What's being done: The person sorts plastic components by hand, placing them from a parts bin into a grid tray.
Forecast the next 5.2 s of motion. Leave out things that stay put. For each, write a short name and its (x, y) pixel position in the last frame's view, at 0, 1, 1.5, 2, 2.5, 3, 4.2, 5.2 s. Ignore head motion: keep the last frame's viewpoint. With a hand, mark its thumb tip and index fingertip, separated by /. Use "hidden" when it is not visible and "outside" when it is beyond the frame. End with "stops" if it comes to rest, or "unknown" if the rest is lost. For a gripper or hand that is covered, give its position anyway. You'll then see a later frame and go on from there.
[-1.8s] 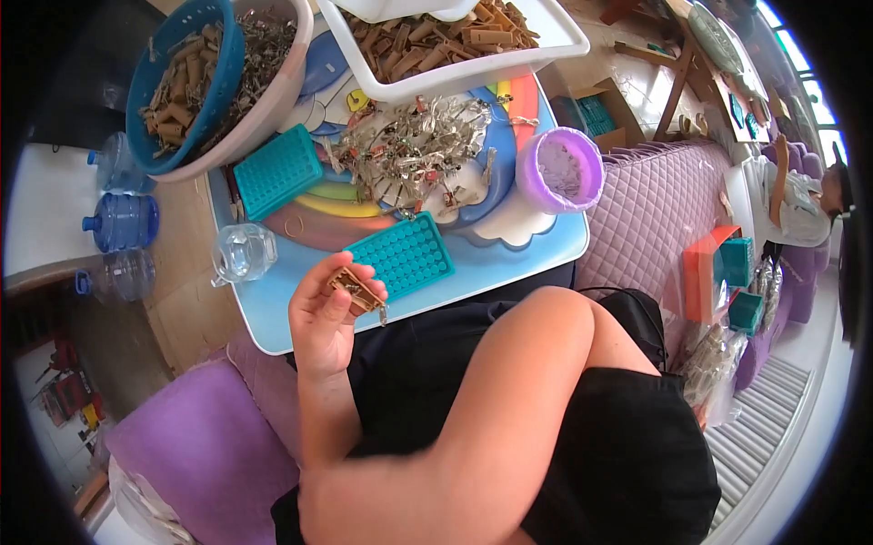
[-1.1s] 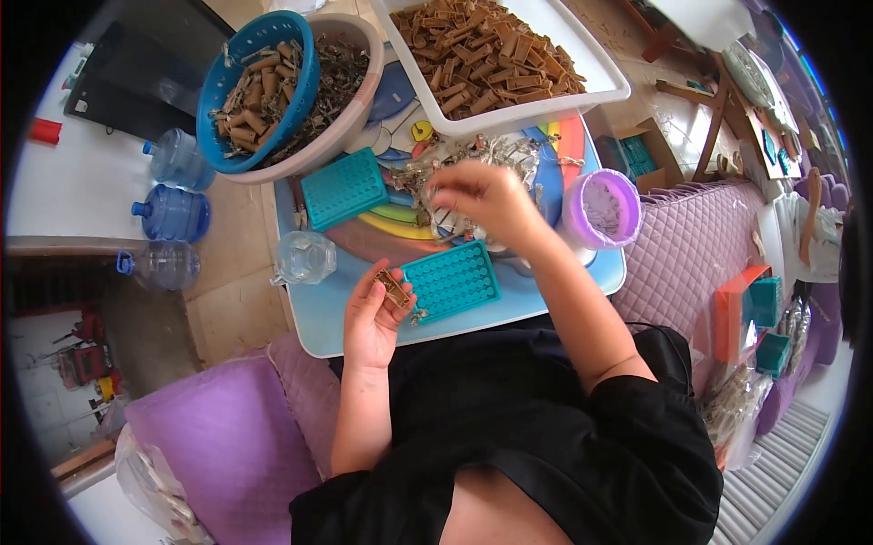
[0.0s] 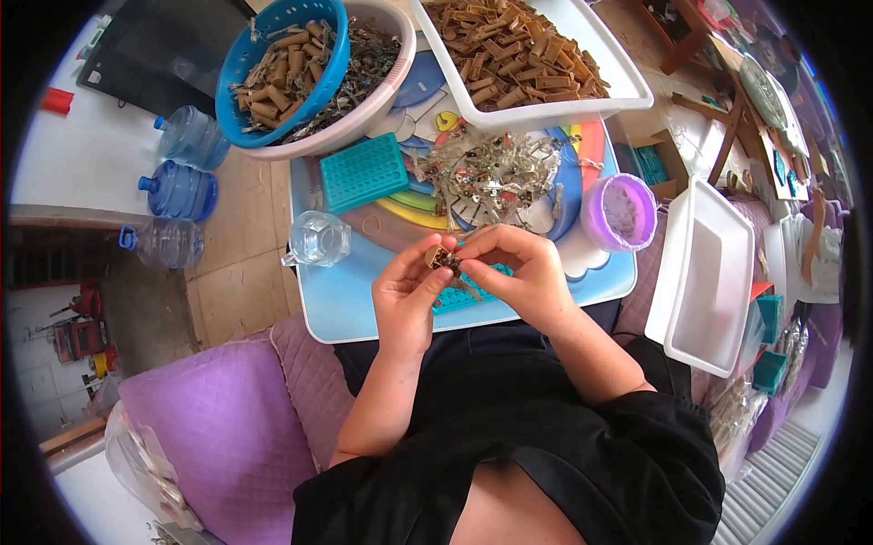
brown cork-shaped casing with LED wire: (442, 260) (436, 254) (374, 276) (423, 287) (385, 279) (376, 284) (376, 312) (395, 315)
teal grid tray lid: (471, 289) (471, 289) (471, 289) (471, 289) (461, 275) (460, 276) (365, 176) (364, 171)
left hand: (444, 270)/(433, 235) (418, 255)/(418, 232) (358, 275)/(361, 252) (413, 280)/(419, 256) (369, 273)/(380, 253) (358, 279)/(367, 258) (360, 306)/(370, 287) (383, 301)/(395, 282)
right hand: (468, 265)/(467, 254) (463, 268)/(459, 254) (444, 308)/(444, 301) (433, 282)/(426, 269) (481, 305)/(450, 246) (480, 302)/(458, 267) (368, 154)/(362, 146) (343, 208)/(322, 198)

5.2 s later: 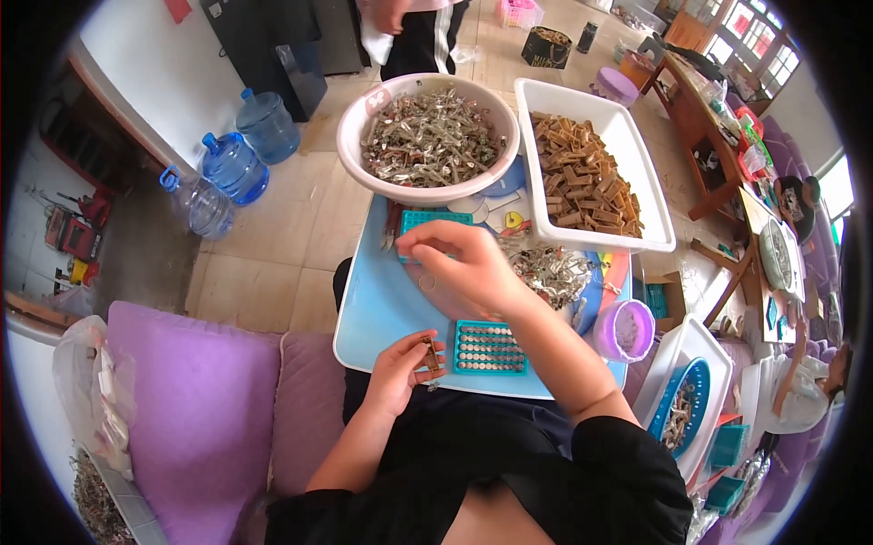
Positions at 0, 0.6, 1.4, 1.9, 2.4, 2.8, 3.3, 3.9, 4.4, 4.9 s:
brown cork-shaped casing with LED wire: (430, 360) (465, 359) (440, 337) (468, 346) (483, 356) (489, 354) (493, 354) (495, 350) stops
left hand: (426, 344)/(438, 332) (459, 344)/(470, 332) (432, 327)/(442, 315) (461, 335)/(472, 325) (478, 344)/(487, 331) (485, 347)/(492, 331) (493, 349)/(499, 332) (499, 361)/(501, 336) (486, 346)/(495, 327) (478, 342)/(488, 324)

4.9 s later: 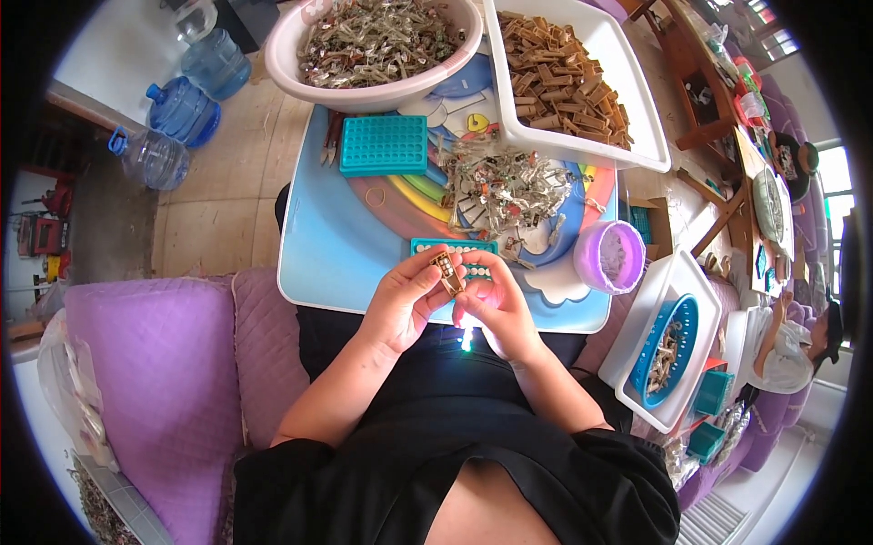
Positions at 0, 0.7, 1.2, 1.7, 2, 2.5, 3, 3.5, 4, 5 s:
brown cork-shaped casing with LED wire: (449, 274) (423, 266) (414, 282) (422, 269) (432, 235) (460, 231) (473, 232) (493, 232) (485, 229) (489, 262)
brown casing cover half: hidden hidden hidden (580, 108) (525, 166) (475, 208) (480, 223) (500, 228) (490, 229) (489, 267)
left hand: (430, 268)/(442, 246) (406, 264)/(417, 242) (400, 275)/(412, 255) (404, 263)/(416, 239) (412, 230)/(427, 203) (442, 223)/(458, 201) (460, 229)/(467, 202) (475, 234)/(481, 205) (488, 240)/(489, 205) (499, 281)/(501, 243)
right hand: (461, 297)/(464, 259) (476, 232)/(471, 208) (602, 98)/(601, 93) (580, 110)/(582, 104) (534, 161)/(528, 154) (478, 229)/(474, 195) (486, 242)/(494, 209) (499, 248)/(511, 215) (487, 249)/(498, 222) (494, 288)/(502, 224)

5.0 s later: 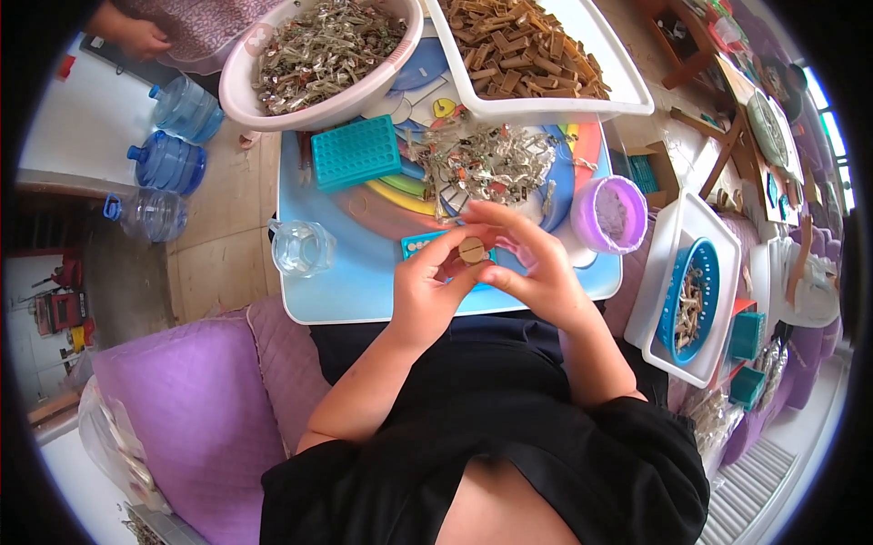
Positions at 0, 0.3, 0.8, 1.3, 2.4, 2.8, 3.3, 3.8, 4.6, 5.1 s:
brown cork-shaped casing with LED wire: (472, 251) (459, 252) (489, 274) (515, 273) (488, 269) (516, 286) (514, 272) (507, 270) (712, 298) hidden
left hand: (488, 267)/(483, 228) (472, 263)/(463, 233) (491, 287)/(484, 253) (513, 288)/(518, 268) (507, 275)/(512, 269) (513, 284)/(541, 264) (516, 282)/(532, 259) (505, 281)/(525, 262) (499, 323)/(515, 308) (244, 285)/(241, 270)
right hand: (479, 276)/(477, 209) (455, 270)/(454, 227) (509, 296)/(509, 259) (511, 280)/(510, 250) (610, 218)/(611, 211) (542, 286)/(552, 276) (534, 282)/(542, 267) (524, 286)/(530, 272) (728, 300)/(718, 298) (706, 271)/(708, 269)

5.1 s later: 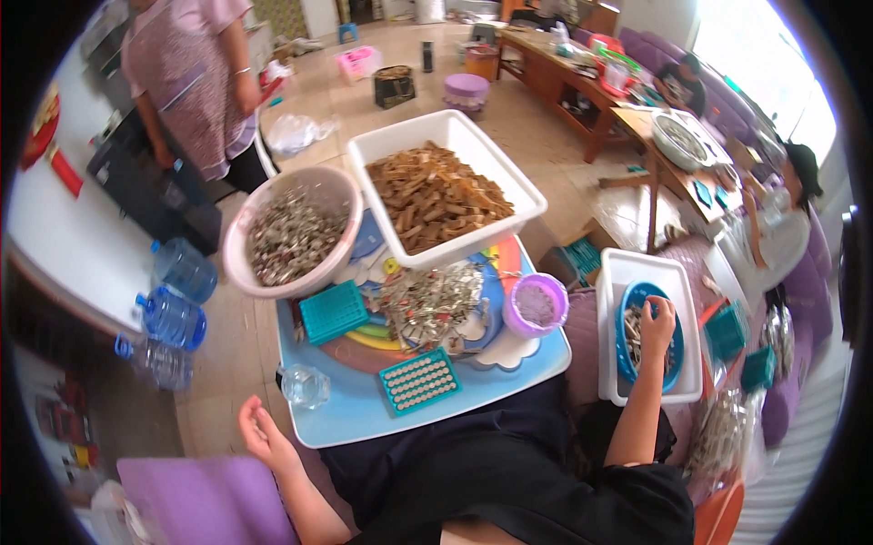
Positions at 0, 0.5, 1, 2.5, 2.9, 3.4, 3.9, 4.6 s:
clear cup with handle: (306, 387) (306, 387) (303, 386) (436, 391) (464, 430) (472, 445) (480, 455) (480, 461)
left hand: (262, 409)/(258, 399) (272, 383)/(279, 374) (275, 351)/(285, 364) (322, 318)/(356, 342) (304, 352)/(353, 369) (287, 394)/(332, 404) (262, 452)/(314, 407) (294, 454)/(321, 393)
right hand: (648, 305)/(650, 302) (587, 279)/(584, 276) (583, 271)/(579, 267) (462, 443)/(463, 346) (484, 476)/(481, 374) (498, 487)/(507, 404) (524, 469)/(522, 424) (526, 485)/(523, 441)

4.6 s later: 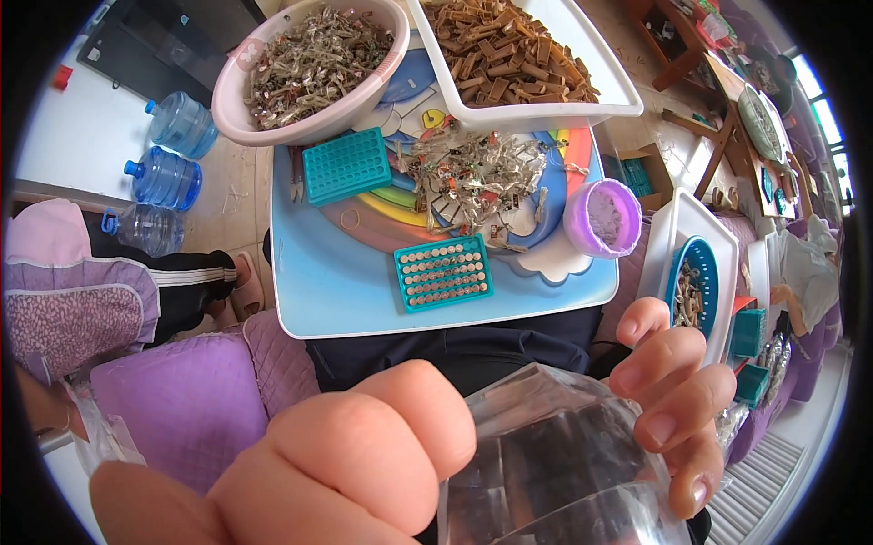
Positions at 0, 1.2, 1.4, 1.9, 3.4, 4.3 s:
clear cup with handle: (555, 470) outside outside outside outside (474, 472)
right hand: (616, 529)/(683, 523) outside unknown

